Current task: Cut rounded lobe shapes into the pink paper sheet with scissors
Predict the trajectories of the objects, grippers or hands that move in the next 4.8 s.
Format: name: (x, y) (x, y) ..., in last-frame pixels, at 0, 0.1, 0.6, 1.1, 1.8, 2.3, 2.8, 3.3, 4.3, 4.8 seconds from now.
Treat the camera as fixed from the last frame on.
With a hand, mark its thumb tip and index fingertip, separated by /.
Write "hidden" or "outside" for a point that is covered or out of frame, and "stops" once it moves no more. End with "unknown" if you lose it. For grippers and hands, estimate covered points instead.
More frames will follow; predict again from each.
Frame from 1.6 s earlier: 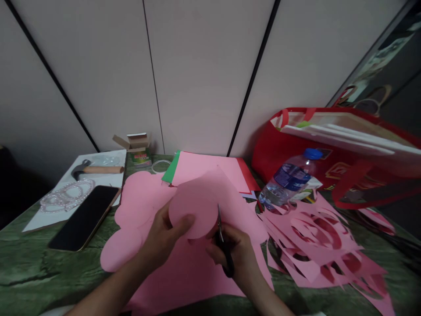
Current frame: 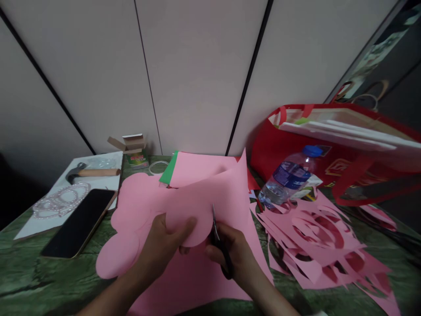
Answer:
large pink paper sheet: (228, 195) (228, 195) (226, 197) (229, 197) (230, 198) (232, 196) (236, 197) (242, 201) stops
left hand: (196, 219)/(188, 243) (196, 219)/(188, 243) (195, 219)/(189, 238) (195, 220)/(189, 237) (193, 220)/(187, 231) (192, 219)/(185, 230) (191, 216)/(191, 244) (194, 220)/(187, 254) (193, 221)/(186, 254) (191, 219)/(183, 247)
right hand: (203, 249)/(210, 245) (202, 250)/(210, 245) (201, 251)/(208, 246) (201, 253)/(206, 246) (200, 253)/(206, 246) (201, 250)/(206, 246) (198, 253)/(202, 247) (198, 260)/(203, 247) stops

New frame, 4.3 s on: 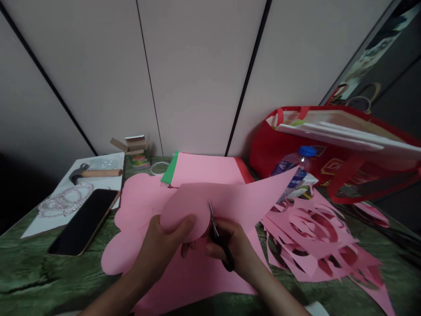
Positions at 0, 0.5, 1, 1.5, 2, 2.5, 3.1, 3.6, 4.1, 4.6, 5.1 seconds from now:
black-handled scissors: (218, 236) (218, 236) (217, 237) (219, 237) (218, 236) (219, 235) (226, 257) outside (211, 228) stops
rounded pink paper piece: (186, 211) (185, 210) (187, 207) (187, 209) (186, 210) (185, 209) (176, 215) (163, 243) (182, 208) (187, 209) (188, 211)
large pink paper sheet: (242, 200) (243, 201) (246, 202) (244, 205) (246, 208) (248, 206) (254, 208) outside (212, 265) stops
left hand: (195, 217)/(190, 248) (193, 216)/(186, 242) (192, 212)/(194, 242) (195, 216)/(187, 250) (194, 217)/(183, 251) (191, 215)/(183, 247) (186, 226)/(192, 227) (191, 254)/(200, 300) (192, 210)/(193, 223) (196, 217)/(198, 234) (195, 217)/(199, 233)
right hand: (202, 250)/(206, 242) (201, 253)/(207, 243) (200, 248)/(205, 245) (198, 253)/(210, 242) (200, 252)/(210, 243) (200, 255)/(208, 242) (200, 268)/(208, 256) outside (196, 230)/(199, 237) (202, 235)/(201, 237) (203, 235)/(203, 237)

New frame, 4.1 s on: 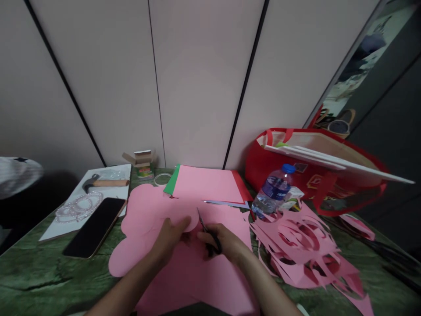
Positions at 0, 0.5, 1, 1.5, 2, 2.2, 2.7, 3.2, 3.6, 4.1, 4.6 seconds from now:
left hand: (192, 217)/(194, 229) (196, 223)/(198, 238) (195, 223)/(199, 237) (195, 224)/(199, 237) (196, 226)/(199, 237) (195, 226)/(200, 238) (195, 226)/(199, 239) (197, 225)/(199, 241) stops
right hand: (196, 234)/(199, 241) (200, 237)/(200, 240) (201, 237)/(201, 241) (201, 238)/(203, 242) (201, 235)/(199, 240) (201, 236)/(200, 241) (202, 239)/(204, 242) (202, 240)/(203, 239) (201, 244)/(202, 241) (202, 240)/(203, 242) (202, 239)/(204, 243)

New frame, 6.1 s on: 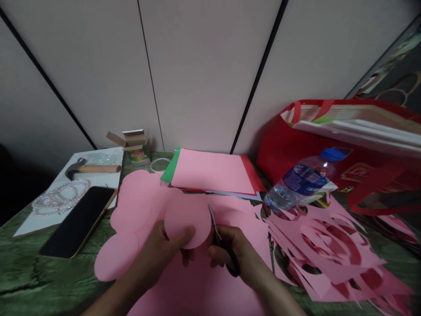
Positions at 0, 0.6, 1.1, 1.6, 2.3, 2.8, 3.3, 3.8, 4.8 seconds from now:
left hand: (195, 227)/(195, 253) (194, 222)/(195, 256) (198, 226)/(197, 260) (197, 227)/(194, 258) (197, 226)/(192, 260) (196, 224)/(192, 257) (195, 224)/(190, 255) (196, 226)/(185, 253) (189, 221)/(175, 257)
right hand: (204, 251)/(212, 251) (203, 253)/(201, 254) (202, 267)/(206, 251) (200, 266)/(206, 252) (201, 260)/(201, 253) (202, 260)/(212, 254) (199, 257)/(209, 255) (200, 252)/(210, 256) (202, 253)/(210, 255)

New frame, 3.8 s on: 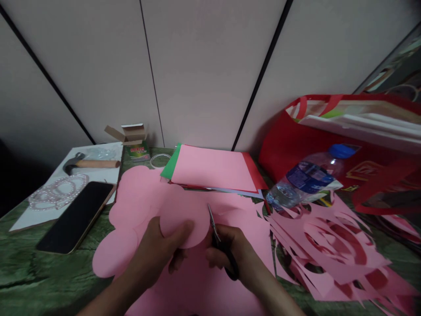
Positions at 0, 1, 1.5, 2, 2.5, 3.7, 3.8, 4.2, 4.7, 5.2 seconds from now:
left hand: (197, 223)/(185, 250) (190, 218)/(175, 255) (187, 214)/(189, 251) (199, 229)/(187, 260) (201, 230)/(188, 262) (196, 230)/(182, 259) (196, 229)/(181, 258) (193, 226)/(179, 257) (193, 223)/(179, 258) (200, 226)/(184, 256)
right hand: (201, 250)/(211, 254) (203, 251)/(211, 253) (202, 252)/(209, 255) (199, 261)/(208, 249) (199, 259)/(209, 249) (200, 253)/(208, 250) (200, 254)/(210, 252) (201, 253)/(210, 252) (201, 251)/(210, 253) (198, 256)/(208, 251)

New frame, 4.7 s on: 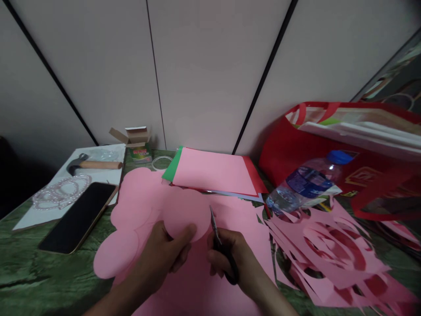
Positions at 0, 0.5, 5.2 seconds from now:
black-handled scissors: (219, 245) (219, 246) (278, 240)
rounded pink paper piece: (187, 214) (190, 219) (190, 236)
left hand: (195, 224)/(181, 259) (201, 228)/(186, 257) (185, 220)/(181, 233)
right hand: (202, 253)/(211, 255) (200, 257)/(210, 252) (229, 224)/(238, 211)

